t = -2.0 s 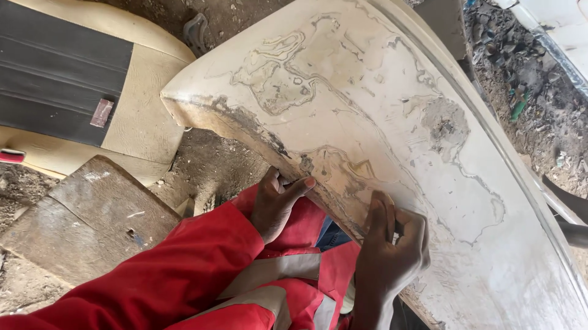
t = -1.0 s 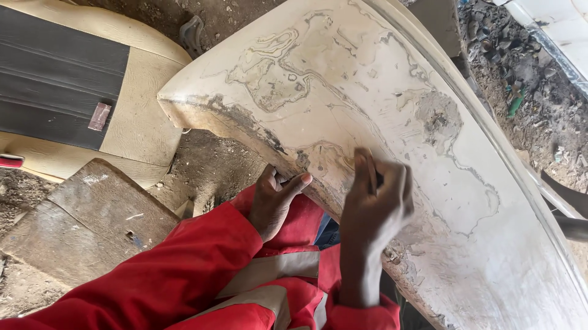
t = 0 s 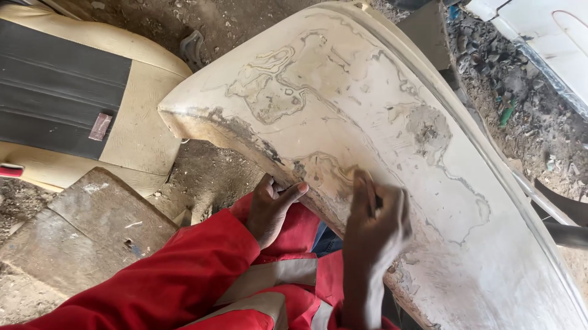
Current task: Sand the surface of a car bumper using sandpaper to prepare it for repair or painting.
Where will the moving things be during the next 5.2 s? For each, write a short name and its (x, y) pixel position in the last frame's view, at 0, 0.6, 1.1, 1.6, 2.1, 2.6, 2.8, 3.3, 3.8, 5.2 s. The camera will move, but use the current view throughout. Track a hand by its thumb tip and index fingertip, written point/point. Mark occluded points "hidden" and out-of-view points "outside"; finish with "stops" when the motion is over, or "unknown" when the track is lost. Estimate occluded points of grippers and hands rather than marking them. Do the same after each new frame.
folded piece of brown sandpaper: (368, 191) (356, 167) (371, 195) (375, 218) (354, 165) (366, 187) (357, 163) (375, 199) (378, 214) (382, 200)
left hand: (303, 187)/(290, 171) (295, 189)/(285, 178) (305, 188)/(295, 182) (304, 186)/(293, 185) (301, 185)/(290, 170) (299, 188)/(288, 174) (296, 188)/(286, 175) (304, 185)/(287, 190) (303, 184)/(291, 168) (297, 187)/(288, 173)
right hand: (356, 176)/(369, 194) (348, 154)/(360, 168) (360, 179)/(369, 194) (367, 207)/(374, 225) (345, 154)/(356, 169) (356, 172)/(367, 189) (349, 150)/(361, 167) (365, 185)/(375, 196) (365, 200)/(377, 217) (374, 187)/(382, 203)

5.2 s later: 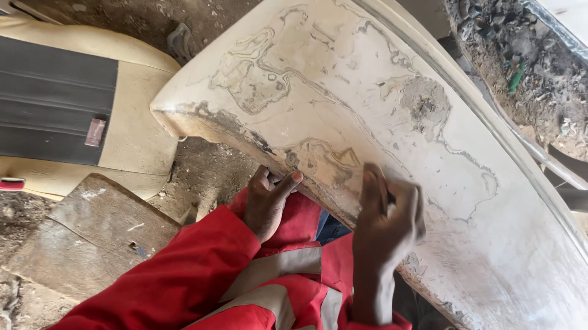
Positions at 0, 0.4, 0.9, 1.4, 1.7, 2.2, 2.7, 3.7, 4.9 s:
folded piece of brown sandpaper: (379, 185) (370, 155) (392, 211) (374, 161) (390, 204) (378, 170) (364, 146) (372, 183) (351, 138)
left hand: (295, 176)/(285, 163) (298, 176)/(287, 162) (300, 175)/(290, 177) (299, 175)/(287, 159) (299, 175)/(287, 158) (296, 179)/(286, 164) (297, 176)/(285, 159) (298, 175)/(286, 158) (291, 179)/(281, 167)
right hand: (371, 172)/(380, 188) (358, 138)/(371, 156) (384, 198)/(392, 217) (362, 145)/(375, 164) (375, 192)/(392, 211) (367, 156)/(380, 174) (354, 130)/(366, 147) (359, 171)/(372, 188) (342, 127)/(355, 142)

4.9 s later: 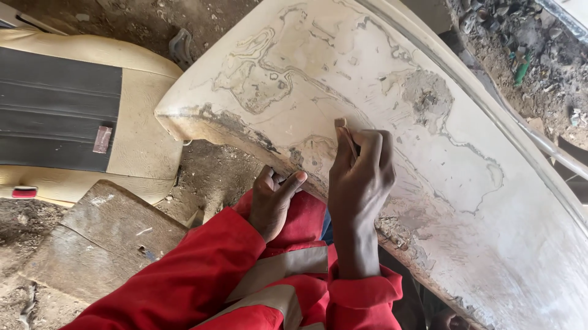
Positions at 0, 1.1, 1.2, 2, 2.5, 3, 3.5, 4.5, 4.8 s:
folded piece of brown sandpaper: (348, 138) (373, 202) (371, 195) (367, 192) (357, 180) (344, 134) (366, 183) (347, 129) (370, 195)
left hand: (293, 182)/(283, 169) (304, 179)/(292, 163) (298, 183)/(288, 169) (302, 178)/(291, 176) (300, 180)/(289, 166) (296, 180)/(285, 167) (303, 178)/(293, 175) (297, 179)/(287, 169) (301, 177)/(295, 167)
right hand: (339, 127)/(352, 142) (360, 190)/(373, 210) (360, 181)/(372, 201) (354, 178)/(367, 200) (343, 167)/(358, 184) (338, 122)/(351, 138) (354, 168)/(366, 186) (340, 115)/(352, 130) (358, 180)/(369, 201)

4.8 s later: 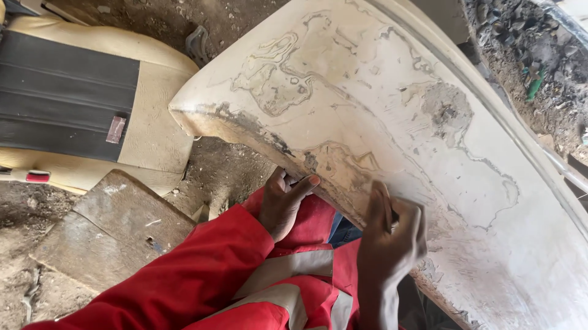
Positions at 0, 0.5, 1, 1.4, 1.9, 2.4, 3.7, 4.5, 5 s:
folded piece of brown sandpaper: (385, 203) (367, 146) (376, 173) (378, 187) (362, 148) (376, 182) (381, 206) (382, 206) (361, 158)
right hand: (374, 187)/(384, 209) (357, 133)/(373, 152) (363, 158)/(381, 178) (364, 174)/(379, 194) (354, 135)/(370, 151) (366, 173)/(378, 193) (369, 194)/(382, 212) (375, 193)/(384, 214) (350, 148)/(365, 162)

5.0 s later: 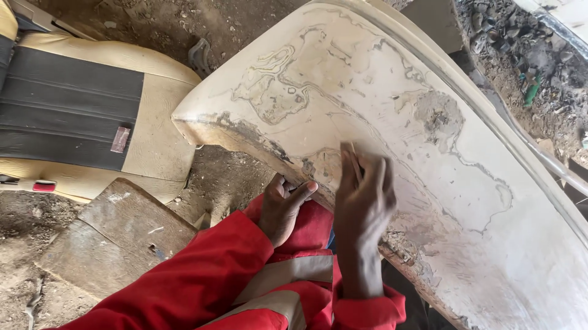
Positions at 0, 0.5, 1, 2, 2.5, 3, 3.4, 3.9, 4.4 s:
folded piece of brown sandpaper: (354, 162) (357, 158) (377, 206) (396, 227) (379, 200) (380, 196) (378, 196) (372, 177) (382, 211)
left hand: (308, 185)/(298, 173) (308, 188)/(298, 175) (311, 184)/(299, 184) (310, 184)/(304, 176) (312, 183)/(291, 191) (312, 184)/(297, 188) (311, 185)/(303, 181) (314, 186)/(302, 169) (310, 187)/(304, 176)
right hand: (343, 154)/(357, 166) (347, 148)/(360, 161) (395, 193)/(392, 191) (403, 211)/(391, 209) (379, 198)/(382, 208) (376, 193)/(389, 191) (369, 186)/(388, 192) (353, 158)/(371, 177) (371, 198)/(380, 216)

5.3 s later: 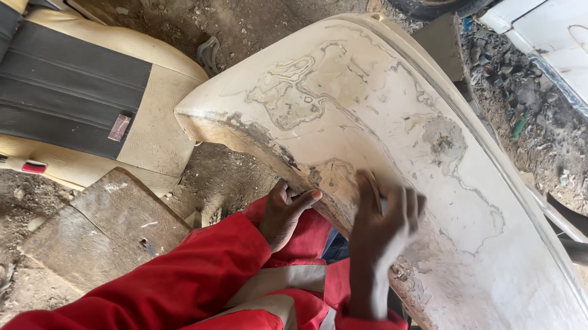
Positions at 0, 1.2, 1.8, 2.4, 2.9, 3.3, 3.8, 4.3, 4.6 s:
folded piece of brown sandpaper: (371, 190) (381, 224) (373, 199) (367, 174) (373, 194) (375, 218) (374, 168) (377, 185) (372, 171)
left hand: (318, 193)/(302, 194) (314, 193)/(306, 186) (315, 193)/(307, 184) (322, 194)/(311, 190) (322, 197)/(315, 187) (315, 196)/(306, 182) (329, 189)/(305, 195) (328, 193)/(299, 202) (326, 190)/(302, 196)
right hand: (359, 173)/(374, 192) (366, 210)/(382, 233) (363, 188)/(377, 208) (355, 160)/(372, 180) (359, 180)/(375, 200) (370, 202)/(379, 227) (366, 156)/(373, 167) (363, 168)/(374, 182) (362, 153)/(378, 176)

